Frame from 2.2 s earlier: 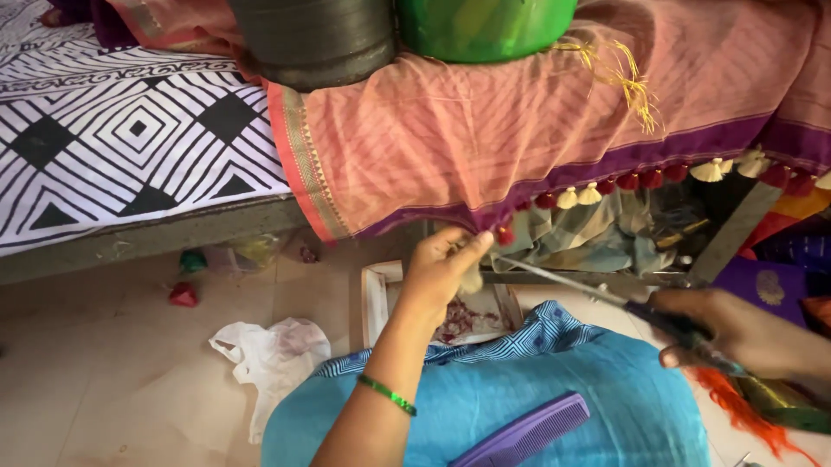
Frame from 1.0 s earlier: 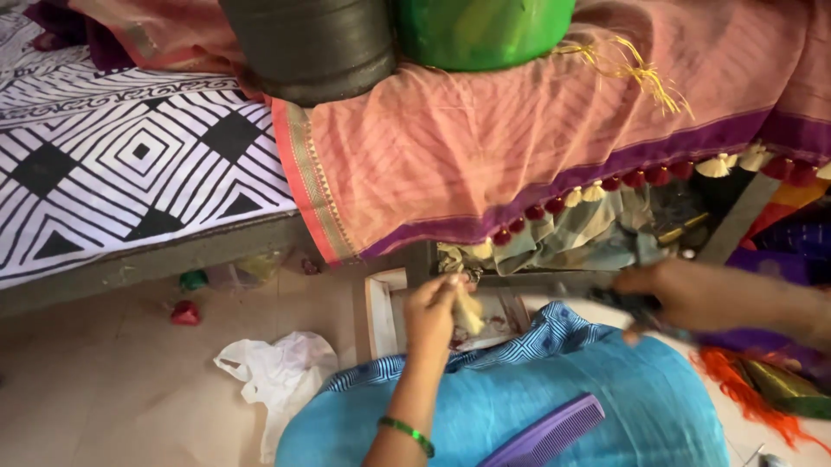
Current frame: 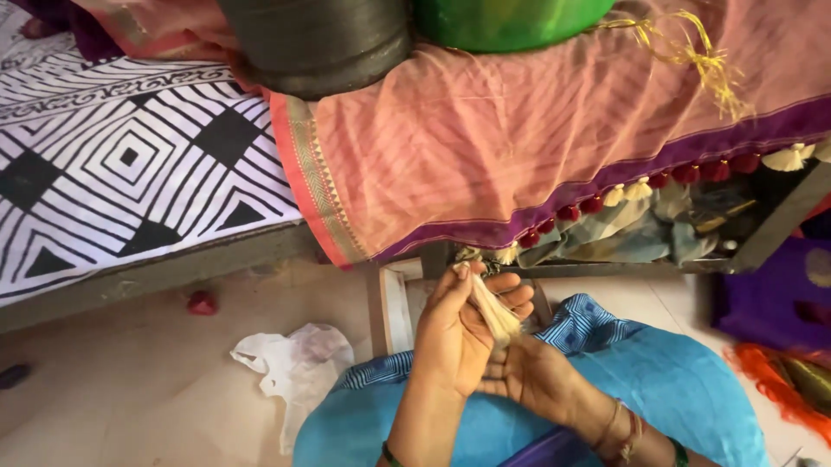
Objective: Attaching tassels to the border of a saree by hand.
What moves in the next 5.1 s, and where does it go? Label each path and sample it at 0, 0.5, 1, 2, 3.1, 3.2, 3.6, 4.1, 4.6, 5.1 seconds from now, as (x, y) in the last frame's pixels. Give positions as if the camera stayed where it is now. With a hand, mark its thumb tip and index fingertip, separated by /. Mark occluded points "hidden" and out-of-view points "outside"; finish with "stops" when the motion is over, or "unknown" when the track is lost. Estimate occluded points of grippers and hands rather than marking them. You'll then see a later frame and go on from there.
purple comb: (545, 450) (545, 450) (545, 450) (533, 456) (774, 319) (796, 321) (708, 317) (734, 312) (740, 316) (754, 325)
cream thread bundle: (493, 311) (504, 289) (509, 307) (523, 352) (688, 357) (682, 362) (680, 369) (689, 371) (681, 374) (670, 358)
left hand: (459, 272)/(479, 267) (436, 310)/(422, 295) (524, 339)/(517, 292) (489, 308)/(492, 299) (639, 374)/(644, 380) (634, 378)/(640, 385) (645, 395)/(650, 400) (632, 397)/(636, 401) (622, 390)/(626, 395) (600, 348)/(605, 348)
right hand: (507, 325)/(471, 339) (578, 262)/(568, 248) (515, 343)/(512, 332) (582, 445)/(569, 413) (782, 372)/(790, 374) (780, 377)/(791, 375) (745, 369)/(757, 360) (758, 373)/(768, 361) (759, 385)/(766, 376) (788, 388)/(779, 387)

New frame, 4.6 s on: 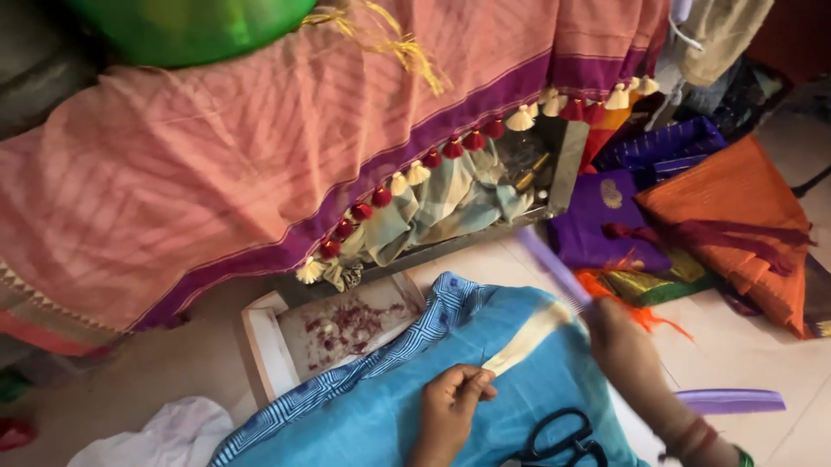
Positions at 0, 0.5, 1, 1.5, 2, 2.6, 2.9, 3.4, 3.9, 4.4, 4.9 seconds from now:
cream thread bundle: (525, 340) (504, 334) (433, 373) (478, 268) (435, 326) (389, 340) (365, 347) (356, 346) (345, 344) (333, 342) (341, 352)
peach saree with purple tasselled border: (273, 156) (273, 156) (273, 156) (273, 156) (273, 156) (273, 171) (264, 184) (250, 176) (280, 181) (259, 190) (254, 185)
left hand: (483, 374)/(488, 376) (446, 346)/(453, 343) (424, 365)/(417, 346) (373, 354)/(365, 349) (347, 313)/(337, 299) (320, 328)/(326, 325) (315, 332)/(330, 314) (318, 313)/(345, 307) (320, 317)/(332, 332) (312, 306)/(332, 310) (312, 299)/(339, 292)
right hand: (585, 325)/(589, 314) (605, 319)/(602, 319) (436, 355)/(421, 344) (520, 202)/(510, 194) (425, 306)/(419, 295) (378, 315)/(369, 321) (376, 318)/(367, 327) (341, 330)/(335, 315) (318, 325)/(311, 314) (352, 271)/(360, 264) (357, 258)/(363, 254)

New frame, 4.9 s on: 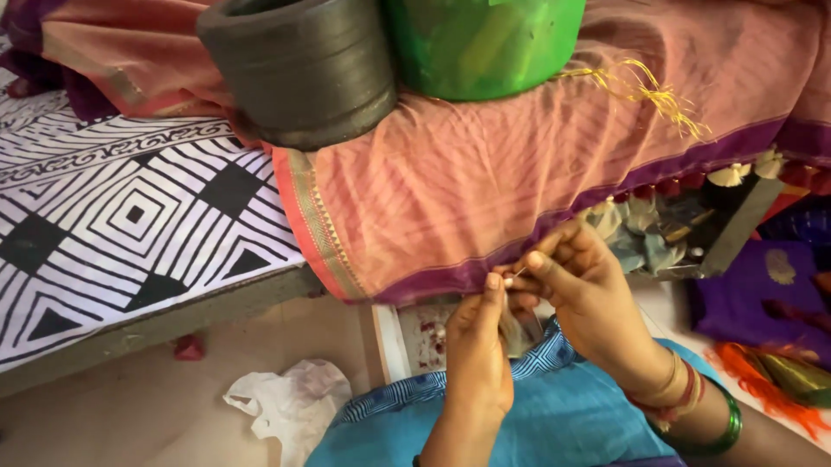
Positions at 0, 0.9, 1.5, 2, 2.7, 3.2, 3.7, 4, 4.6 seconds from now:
purple comb: hidden hidden hidden outside (585, 394) (594, 297) (597, 343) (586, 331) (613, 454)
cream thread bundle: (514, 331) (587, 337) (477, 312) (484, 307) (496, 335) (482, 348) (482, 337) (478, 321) (484, 335)
peach saree with purple tasselled border: (513, 179) (507, 176) (500, 175) (499, 168) (520, 184) (508, 177) (519, 179) (514, 177) (508, 185)
left hand: (495, 281)/(517, 281) (483, 315)/(484, 290) (475, 307)/(488, 310) (480, 290)/(480, 306) (488, 295)/(504, 309) (482, 293)/(488, 303) (483, 295)/(493, 308) (479, 291)/(484, 307) (483, 333)/(502, 340)
right hand: (544, 254)/(550, 252) (749, 322)/(744, 322) (504, 284)/(484, 300) (500, 326)/(492, 324) (596, 401)/(564, 389) (579, 323)/(532, 310) (576, 344)/(537, 341) (573, 350)/(525, 338) (514, 306)/(493, 314)

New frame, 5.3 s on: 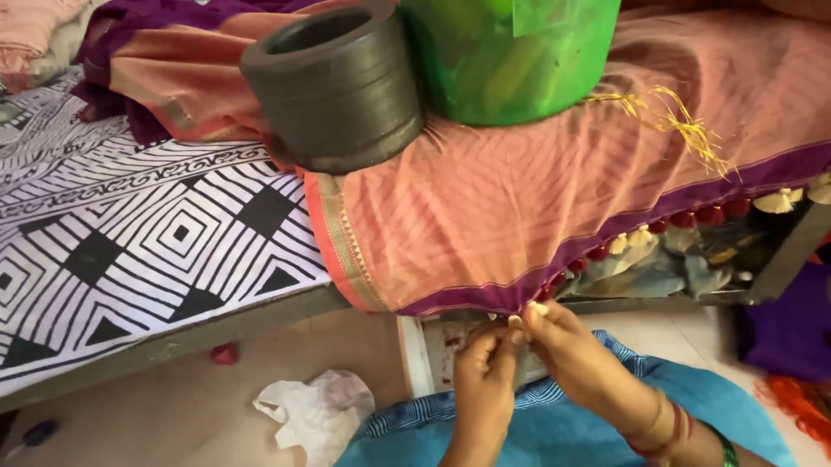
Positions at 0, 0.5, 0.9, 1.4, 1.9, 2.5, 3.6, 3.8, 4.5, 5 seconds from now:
cream thread bundle: (517, 340) (524, 354) (552, 352) (530, 353) (526, 327) (524, 329) (516, 347) (517, 334) (528, 339) (531, 352)
peach saree with purple tasselled border: (539, 201) (547, 210) (536, 202) (548, 196) (543, 198) (544, 199) (535, 188) (530, 186) (539, 186) (539, 185)
thin gold thread strand: hidden hidden hidden hidden hidden (685, 124) (557, 341) (550, 346) (528, 363) (528, 359)
left hand: (518, 336)/(520, 333) (527, 330)/(536, 342) (523, 324)/(535, 327) (524, 314)/(526, 316) (532, 322)/(532, 321) (529, 322)/(527, 326) (490, 308)/(500, 307) (502, 310)/(513, 311) (513, 310)/(525, 313) (509, 307)/(525, 310)
right hand: (526, 312)/(517, 319) (539, 335)/(525, 351) (612, 289)/(624, 271) (637, 214)/(640, 215) (636, 153)/(667, 141) (644, 140)/(668, 141) (758, 313)/(735, 320) (684, 324)/(673, 322) (570, 375)/(542, 329) (554, 371)/(540, 340)

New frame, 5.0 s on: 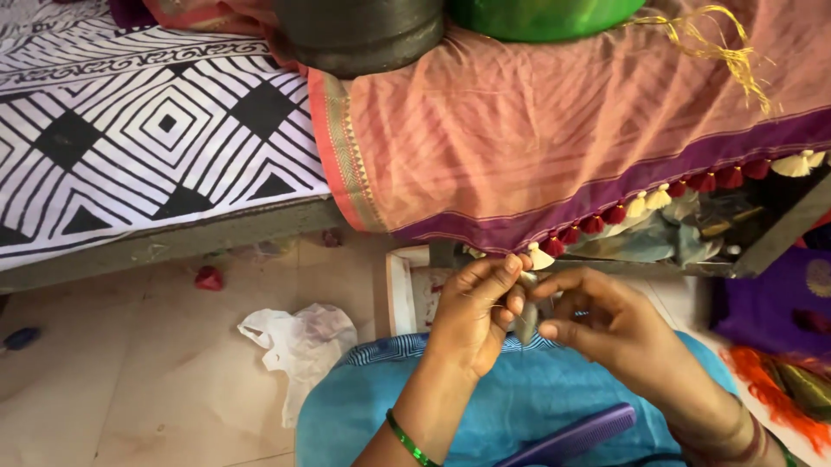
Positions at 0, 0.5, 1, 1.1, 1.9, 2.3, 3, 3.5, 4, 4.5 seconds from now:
cream thread bundle: (526, 309) (524, 296) (528, 294) (528, 299) (533, 295) (530, 291) (530, 289) (531, 293) (497, 303) (505, 279)
peach saree with purple tasselled border: (558, 130) (556, 126) (551, 121) (553, 124) (554, 124) (560, 119) (556, 114) (577, 116) (581, 108) (575, 115)
thin gold thread strand: (522, 315) (528, 319) (528, 317) (541, 342) (543, 354) (524, 333) hidden hidden hidden hidden
left hand: (509, 260)/(524, 266) (509, 259)/(525, 263) (508, 260)/(524, 267) (508, 259)/(524, 266) (515, 261)/(530, 269) (513, 259)/(529, 266) (518, 259)/(532, 265) (522, 270)/(522, 274) (503, 268)/(510, 267) (508, 272)/(505, 268)
right hand: (548, 329)/(537, 297) (549, 344)/(546, 312) (562, 309)/(543, 300) (559, 316)/(543, 307) (551, 337)/(544, 318) (540, 352)/(538, 344) (534, 343)/(528, 300) (560, 308)/(550, 292) (493, 257)/(475, 241) (505, 252)/(495, 235)

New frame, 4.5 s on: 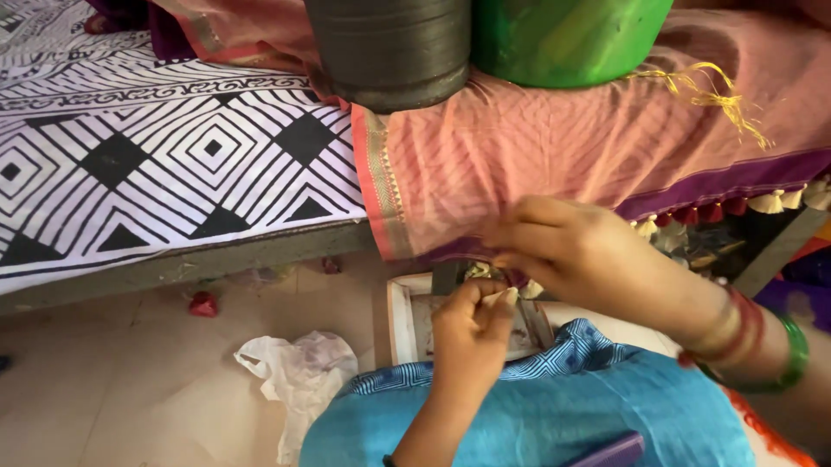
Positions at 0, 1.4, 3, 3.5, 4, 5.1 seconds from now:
cream thread bundle: (506, 301) (489, 339) (493, 304) (499, 313) (500, 298) (501, 296)
peach saree with purple tasselled border: (571, 153) (559, 165) (554, 159) (557, 160) (563, 163) (551, 158)
right hand: (510, 274)/(501, 257) (523, 306)/(521, 289) unknown

